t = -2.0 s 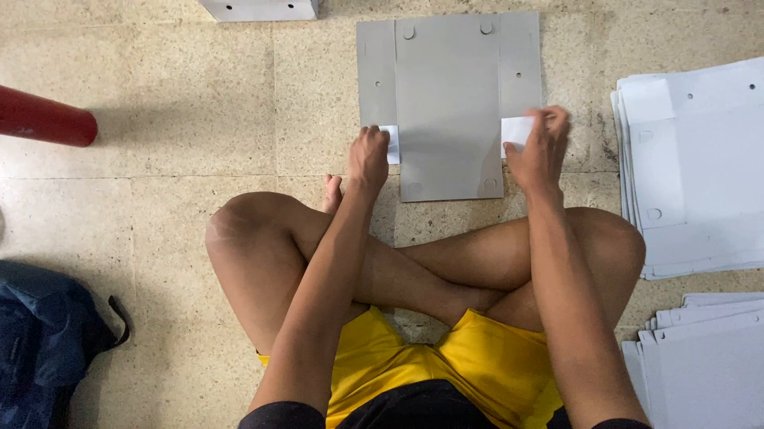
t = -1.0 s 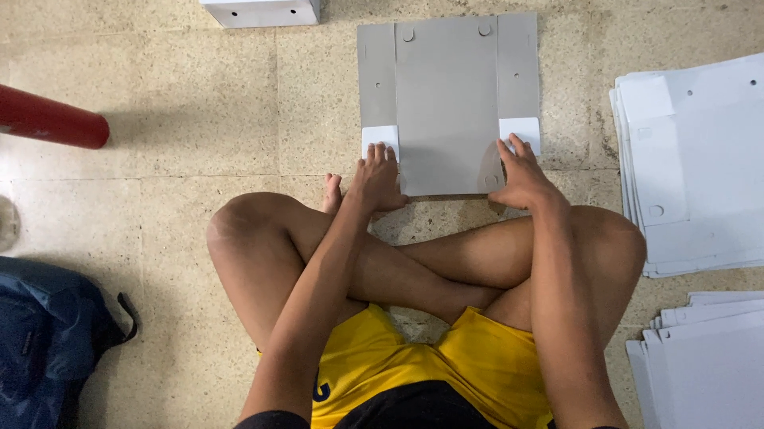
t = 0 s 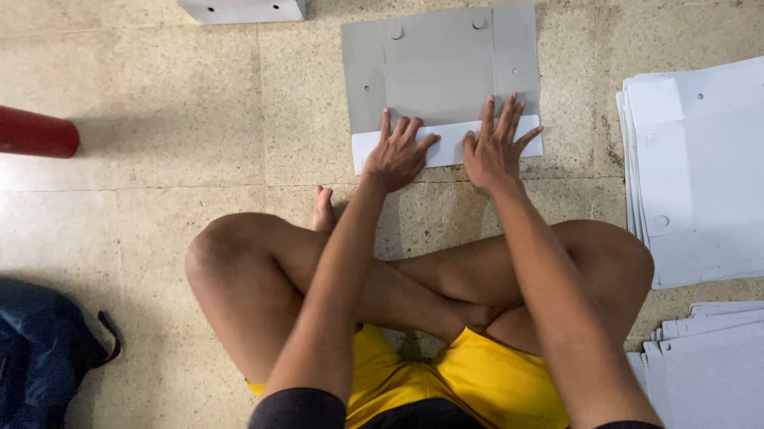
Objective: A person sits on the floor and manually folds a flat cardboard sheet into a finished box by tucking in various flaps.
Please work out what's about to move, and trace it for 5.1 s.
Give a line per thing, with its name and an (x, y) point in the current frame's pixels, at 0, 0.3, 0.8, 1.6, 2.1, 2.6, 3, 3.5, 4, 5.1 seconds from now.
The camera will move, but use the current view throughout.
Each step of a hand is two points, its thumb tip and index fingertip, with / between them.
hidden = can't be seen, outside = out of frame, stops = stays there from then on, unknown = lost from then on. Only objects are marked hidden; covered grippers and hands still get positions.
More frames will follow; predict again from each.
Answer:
grey and white cardboard box sheet: (443, 104) (440, 95) (437, 88) (436, 96) (434, 100) (435, 101) (432, 98) (439, 105) (444, 99) (427, 122)
left hand: (420, 156)/(428, 138) (432, 123)/(403, 87) (429, 123)/(400, 86) (424, 127)/(417, 92) (421, 124)/(414, 86) (408, 112)/(383, 80) (410, 115)/(388, 82) (417, 117)/(401, 91) (434, 156)/(445, 153) (425, 182)/(424, 157)
right hand: (474, 132)/(491, 98) (455, 120)/(489, 88) (435, 122)/(457, 84) (442, 116)/(462, 82) (443, 119)/(460, 85) (474, 111)/(499, 85) (429, 123)/(430, 92) (529, 112)/(528, 68) (534, 189)/(529, 167) (523, 128)/(526, 129)

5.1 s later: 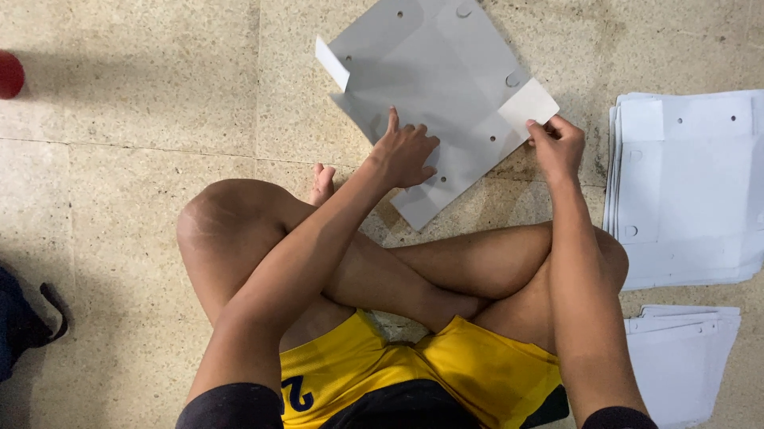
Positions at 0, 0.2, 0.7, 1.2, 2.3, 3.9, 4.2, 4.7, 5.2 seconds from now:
grey and white cardboard box sheet: (434, 105) (448, 103) (444, 71) (424, 82) (429, 68) (420, 79) (418, 85) (426, 74) (413, 76)
left hand: (428, 169)/(429, 142) (421, 155)/(428, 126) (424, 170)/(436, 143) (429, 180)/(448, 155) (409, 170)/(443, 122) (443, 171)/(450, 126) (443, 168)/(447, 119) (430, 148)/(432, 107) (427, 148)/(429, 105)
right hand: (530, 123)/(533, 124) (547, 135)/(547, 135) (492, 179)/(492, 156) (508, 139)/(526, 117) (460, 145)/(463, 111) unknown

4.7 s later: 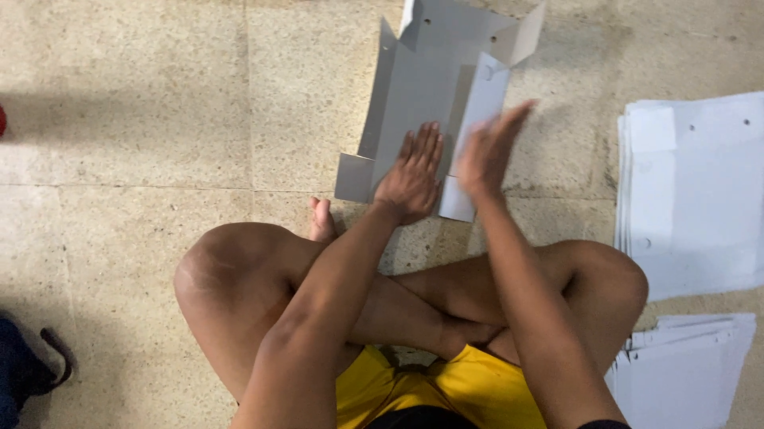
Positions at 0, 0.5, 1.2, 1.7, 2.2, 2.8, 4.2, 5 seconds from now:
grey and white cardboard box sheet: (432, 105) (418, 106) (424, 112) (455, 130) (479, 138) (469, 115) (465, 133) (470, 127)
left hand: (437, 180)/(439, 138) (434, 181)/(435, 137) (439, 186)/(439, 141) (423, 200)/(425, 161) (412, 196)/(417, 157) (399, 192)/(397, 143) (415, 202)/(404, 165) (398, 174)/(400, 161)
right hand: (480, 121)/(521, 100) (462, 54)/(489, 20) (481, 130)/(489, 102) (476, 246)/(514, 188) (521, 238)/(544, 191) (501, 210)/(499, 180) (491, 234)/(493, 201) (481, 237)/(492, 203)

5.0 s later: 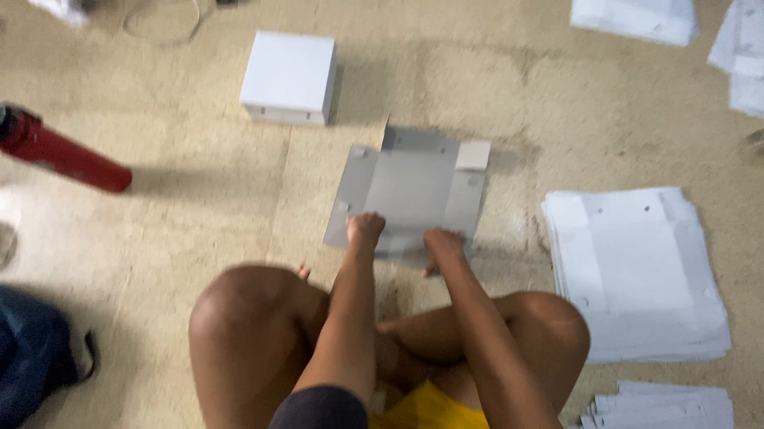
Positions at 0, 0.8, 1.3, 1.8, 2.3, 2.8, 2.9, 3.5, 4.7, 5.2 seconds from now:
grey and white cardboard box sheet: (411, 194) (407, 191) (406, 190) (403, 195) (405, 196) (397, 202) (398, 204) (396, 202) (398, 211) (397, 209)
left hand: (366, 233)/(368, 225) (365, 252)/(364, 225) (356, 220)/(355, 216) (369, 237)/(395, 220) (385, 223)/(386, 223) (384, 218)/(392, 198) (384, 218)/(393, 196) (382, 217)/(388, 189) (385, 210)/(375, 183) (379, 212)/(366, 183)
right hand: (427, 272)/(435, 249) (438, 265)/(445, 229) (441, 233)/(452, 232) (411, 237)/(420, 219) (412, 223)/(417, 222) (409, 217)/(415, 198) (407, 215)/(419, 195) (429, 212)/(433, 190) (401, 216)/(407, 192) (415, 221)/(417, 198)

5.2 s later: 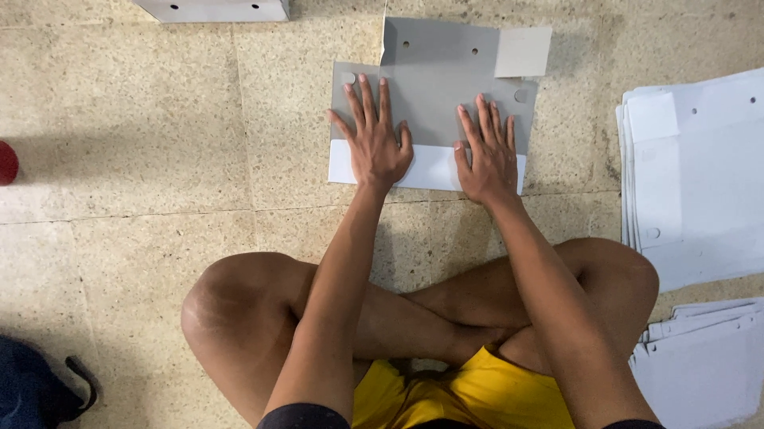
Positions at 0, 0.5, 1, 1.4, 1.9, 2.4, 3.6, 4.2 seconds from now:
left hand: (403, 128)/(379, 81) (401, 125)/(388, 87) (403, 126)/(402, 92) (400, 129)/(399, 94) (403, 129)/(369, 87) (397, 130)/(365, 89) (412, 125)/(401, 89) (429, 117)/(422, 74)
right hand: (460, 144)/(463, 106) (464, 141)/(464, 108) (494, 91)/(501, 58) (486, 81)/(492, 33) (535, 102)/(507, 87) (542, 107)/(521, 84) (437, 132)/(452, 90) (419, 63)/(435, 24)

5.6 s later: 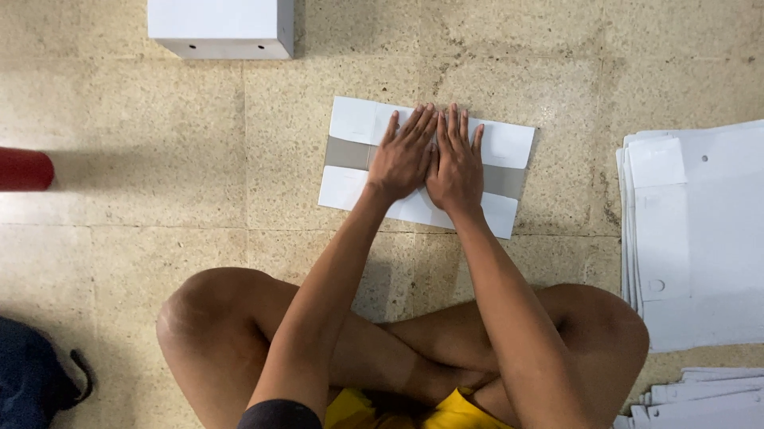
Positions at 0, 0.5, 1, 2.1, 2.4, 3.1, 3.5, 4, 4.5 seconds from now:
grey and white cardboard box sheet: (427, 167) (427, 167) (437, 171) (425, 178) (414, 171) (410, 171) (409, 170) (415, 152) (401, 152)
left hand: (428, 147)/(438, 113) (359, 121)/(342, 88) (445, 184)/(445, 148) (384, 212)/(393, 210) (379, 212)/(389, 203) (408, 230)/(419, 224) (409, 229)/(416, 230) (360, 182)/(366, 187) (391, 201)/(314, 155)
right hand: (433, 145)/(440, 114) (435, 146)/(443, 112) (473, 165)/(482, 129) (486, 268)/(474, 247) (483, 249)/(480, 223) (433, 248)/(429, 241) (423, 260)/(431, 241) (512, 211)/(518, 194) (462, 240)/(487, 188)

